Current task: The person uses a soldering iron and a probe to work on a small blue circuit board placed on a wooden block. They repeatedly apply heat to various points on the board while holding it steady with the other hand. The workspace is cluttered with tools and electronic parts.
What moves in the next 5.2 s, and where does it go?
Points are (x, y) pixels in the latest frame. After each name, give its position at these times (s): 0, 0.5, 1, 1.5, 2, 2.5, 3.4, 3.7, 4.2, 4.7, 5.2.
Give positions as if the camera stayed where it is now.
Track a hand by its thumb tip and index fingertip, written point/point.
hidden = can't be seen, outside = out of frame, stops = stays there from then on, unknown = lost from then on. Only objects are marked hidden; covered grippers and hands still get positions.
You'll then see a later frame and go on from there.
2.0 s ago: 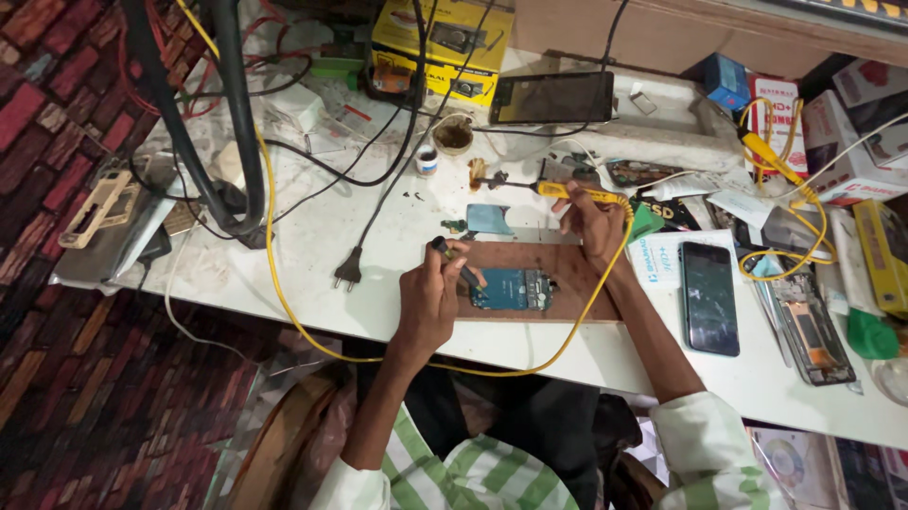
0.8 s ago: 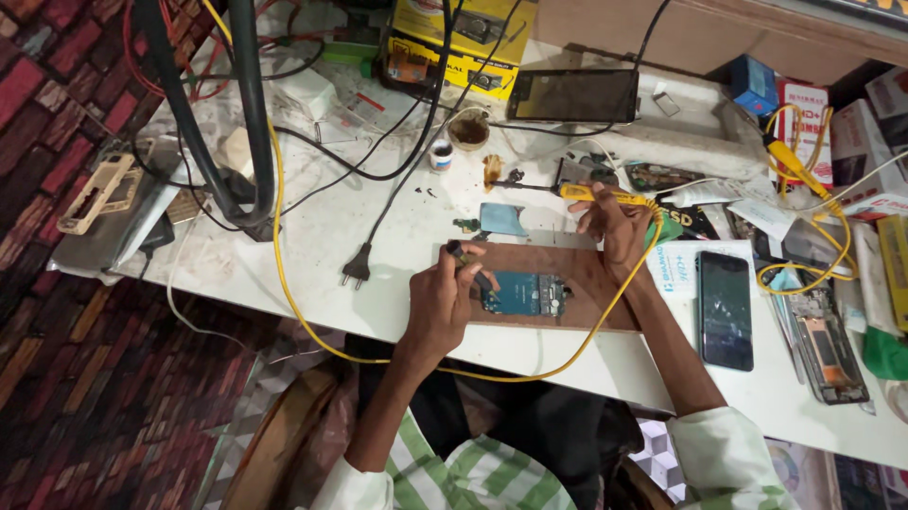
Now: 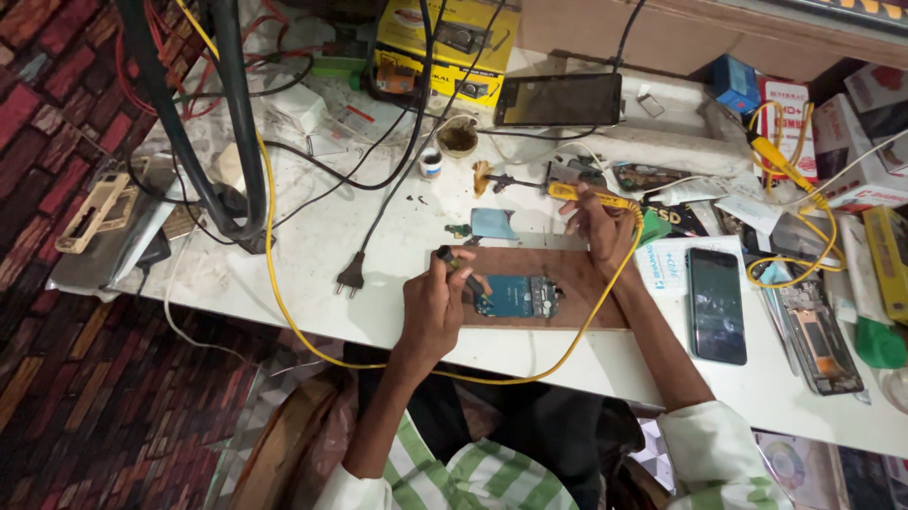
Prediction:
yellow soldering iron: (563, 191) (623, 196) (680, 366) (663, 355) (654, 346) (649, 372) (643, 399) (616, 410) (641, 413) (679, 422) (741, 462)
black-capped probe tool: (457, 266) (457, 267) (457, 267) (458, 269) (458, 266) (460, 269) (461, 270) (463, 275) (450, 262) (476, 298) (585, 257)
small blue circuit board: (515, 296) (515, 296) (515, 296) (515, 296) (515, 296) (515, 296) (515, 296) (515, 292) (513, 290) (543, 303) (551, 313)
left hand: (464, 266)/(468, 256) (465, 266)/(469, 258) (464, 262)/(468, 254) (465, 263)/(467, 254) (465, 262)/(467, 252) (467, 264)/(468, 255) (469, 267)/(471, 260) (477, 273)/(479, 274) (439, 271)/(454, 256) (484, 298)/(479, 267) (584, 265)/(590, 258)
right hand: (585, 187)/(568, 195) (652, 199)/(629, 199) (725, 361)/(700, 362) (703, 357)/(679, 356) (693, 347)/(664, 353) (692, 375)/(665, 377) (697, 418)/(665, 413) (624, 425)/(637, 409) (688, 442)/(655, 426) (718, 431)/(702, 435) (775, 486)/(786, 497)

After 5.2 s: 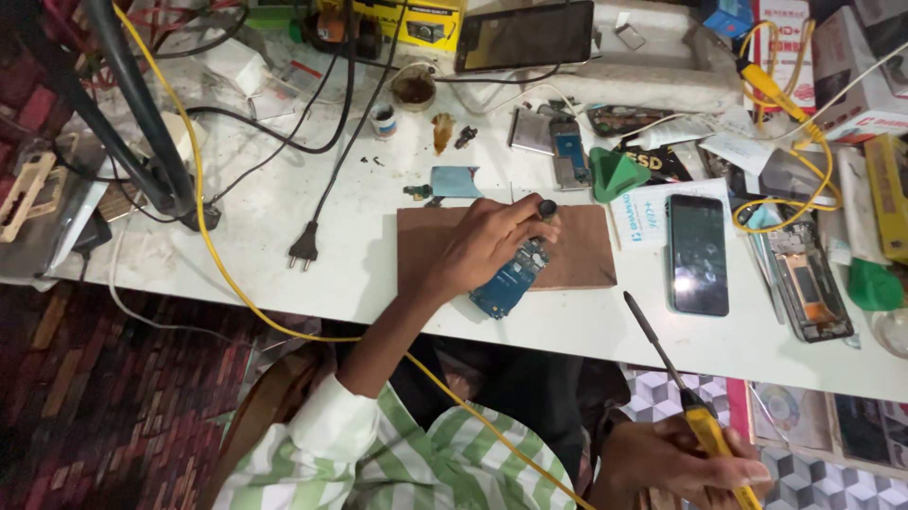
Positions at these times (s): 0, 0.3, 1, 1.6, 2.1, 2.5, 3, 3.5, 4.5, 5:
yellow soldering iron: (704, 426) (712, 431) (683, 404) (668, 391) (615, 323) (603, 300) (590, 296) (592, 296) (566, 248) (572, 240)
black-capped probe tool: (542, 217) (520, 210) (408, 248) (429, 272) (452, 256) (439, 279) (426, 275) (430, 279) (432, 279) (433, 288)
small blue circuit board: (509, 279) (494, 279) (478, 271) (514, 264) (510, 264) (497, 261) stops
left hand: (542, 226)/(548, 217) (504, 227)/(513, 213) (407, 243)/(411, 245) (436, 268)/(446, 261) (448, 253)/(460, 249) (437, 271)/(448, 257) (430, 269)/(435, 261) (434, 271)/(436, 259) (431, 273)/(438, 263) (431, 281)/(440, 270)
right hand: (736, 451)/(747, 460) (734, 429)/(784, 471) (746, 438)/(693, 411) (725, 410)/(674, 397) (661, 327)/(628, 327) (648, 305)/(610, 306) (636, 296)/(599, 299) (637, 290)/(601, 300) (594, 232)/(579, 246) (591, 230)/(584, 232)

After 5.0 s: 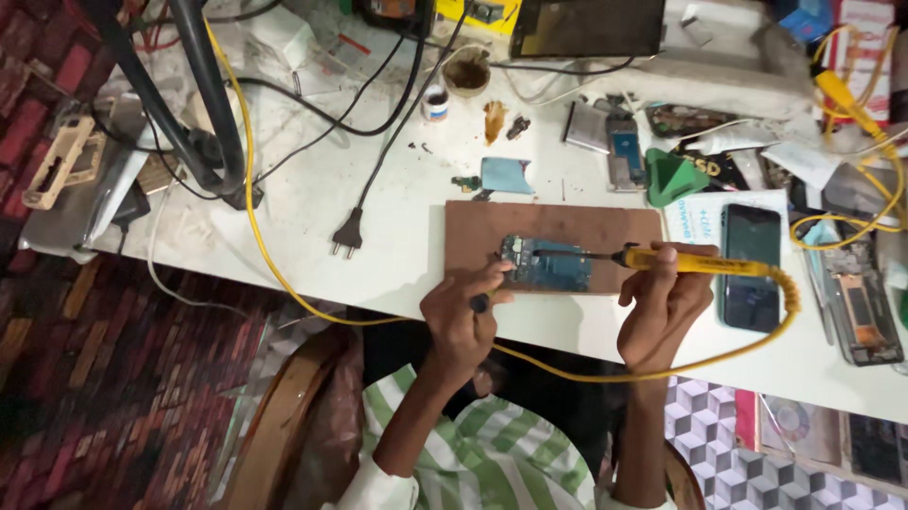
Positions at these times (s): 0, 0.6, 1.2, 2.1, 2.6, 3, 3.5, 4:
yellow soldering iron: (644, 258) (641, 127) (582, 123) (598, 124) (592, 142) stops
black-capped probe tool: (487, 296) (431, 271) (437, 274) stops
left hand: (486, 289)/(496, 277) (436, 273)/(444, 262) stops
right hand: (671, 251)/(656, 250) (664, 128)/(658, 129) (597, 124)/(589, 115) (624, 121)/(615, 121) (624, 136)/(610, 141) (625, 136)/(617, 140) (628, 127)/(623, 132) (628, 130)/(618, 131)

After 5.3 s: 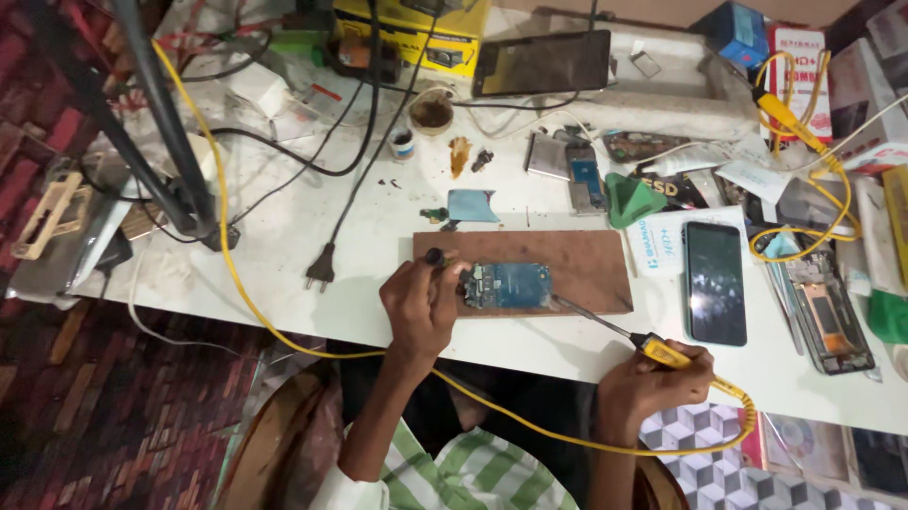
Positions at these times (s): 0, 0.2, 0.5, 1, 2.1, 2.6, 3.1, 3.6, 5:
yellow soldering iron: (661, 353) (661, 357) (660, 351) (663, 351) (661, 351) (664, 351) (656, 339) (651, 334) (651, 331)
right hand: (704, 357)/(676, 353) (712, 372)/(680, 360) (705, 361)/(669, 362) (668, 348)/(673, 351) (714, 358)/(675, 357) (713, 365)/(672, 360) (701, 350)/(665, 345) (669, 337)/(661, 336) (689, 332)/(658, 335)

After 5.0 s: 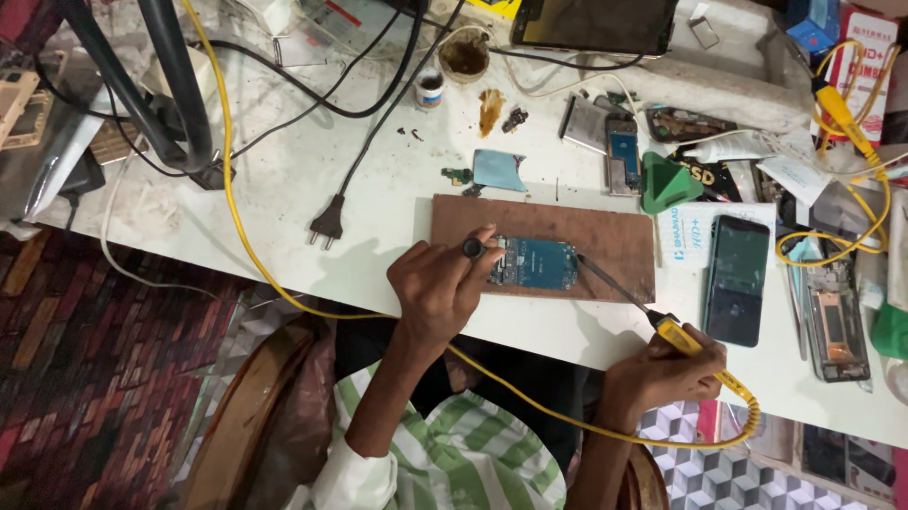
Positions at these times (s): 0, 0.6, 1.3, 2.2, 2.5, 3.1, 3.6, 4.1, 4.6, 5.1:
yellow soldering iron: (675, 334) (663, 339) (610, 330) (628, 294) (628, 318) (640, 325) (630, 321) (640, 311) stops
black-capped probe tool: (478, 248) (479, 246) (475, 250) (468, 240) (464, 228) (475, 247) (478, 242) (479, 243) stops
left hand: (500, 249)/(489, 229) (499, 248)/(489, 228) (497, 253)/(487, 233) (481, 247)/(485, 224) (473, 241)/(483, 223) (477, 249)/(487, 243) (475, 244)/(489, 239) (474, 246)/(490, 233) (473, 250)/(492, 242) (467, 253)/(492, 240)
right hand: (717, 342)/(682, 339) (708, 343)/(675, 339) (656, 342)/(620, 327) (682, 290)/(631, 290) (687, 317)/(638, 319) (696, 328)/(649, 328) (682, 323)/(640, 324) (687, 312)/(648, 308) (688, 302)/(655, 341) (684, 303)/(659, 325)

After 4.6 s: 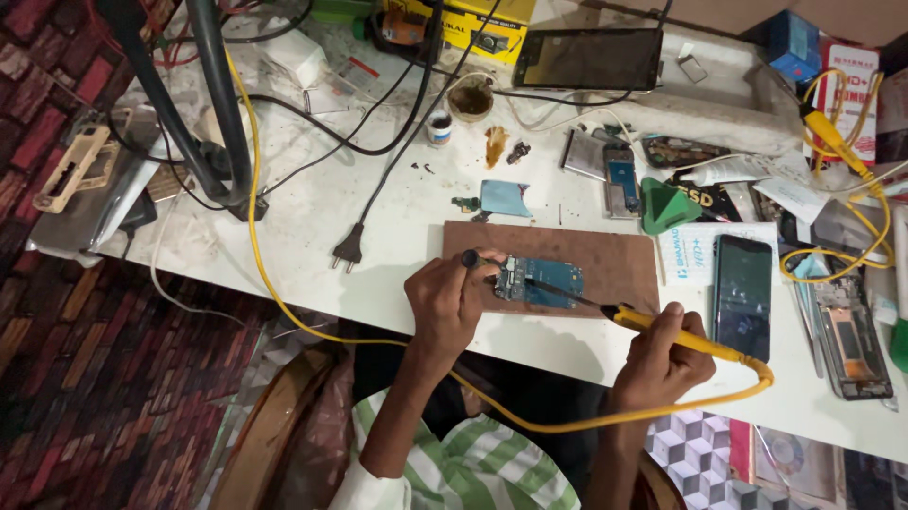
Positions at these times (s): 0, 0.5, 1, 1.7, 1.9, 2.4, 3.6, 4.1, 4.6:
yellow soldering iron: (634, 319) (637, 322) (651, 338) (618, 170) (581, 155) (576, 148) (583, 164) (688, 230) (686, 345)
black-capped probe tool: (481, 261) (484, 264) (483, 267) (480, 272) (471, 267) (471, 267) (461, 272) (465, 265) (464, 261)
left hand: (475, 265)/(492, 256) (470, 268)/(492, 255) (468, 271)/(486, 268) (477, 274)/(489, 271) (468, 271)/(484, 267) (467, 274)/(483, 260) (467, 274)/(473, 253) (470, 270)/(478, 259) (465, 263)/(472, 251)
right hand: (678, 306)/(652, 346) (680, 313)/(659, 336) (699, 336)/(660, 342) (640, 183)/(637, 176) (600, 161)/(597, 153) (594, 156)/(590, 148) (608, 164)/(601, 172) (713, 238)/(689, 247) (738, 388)/(705, 348)

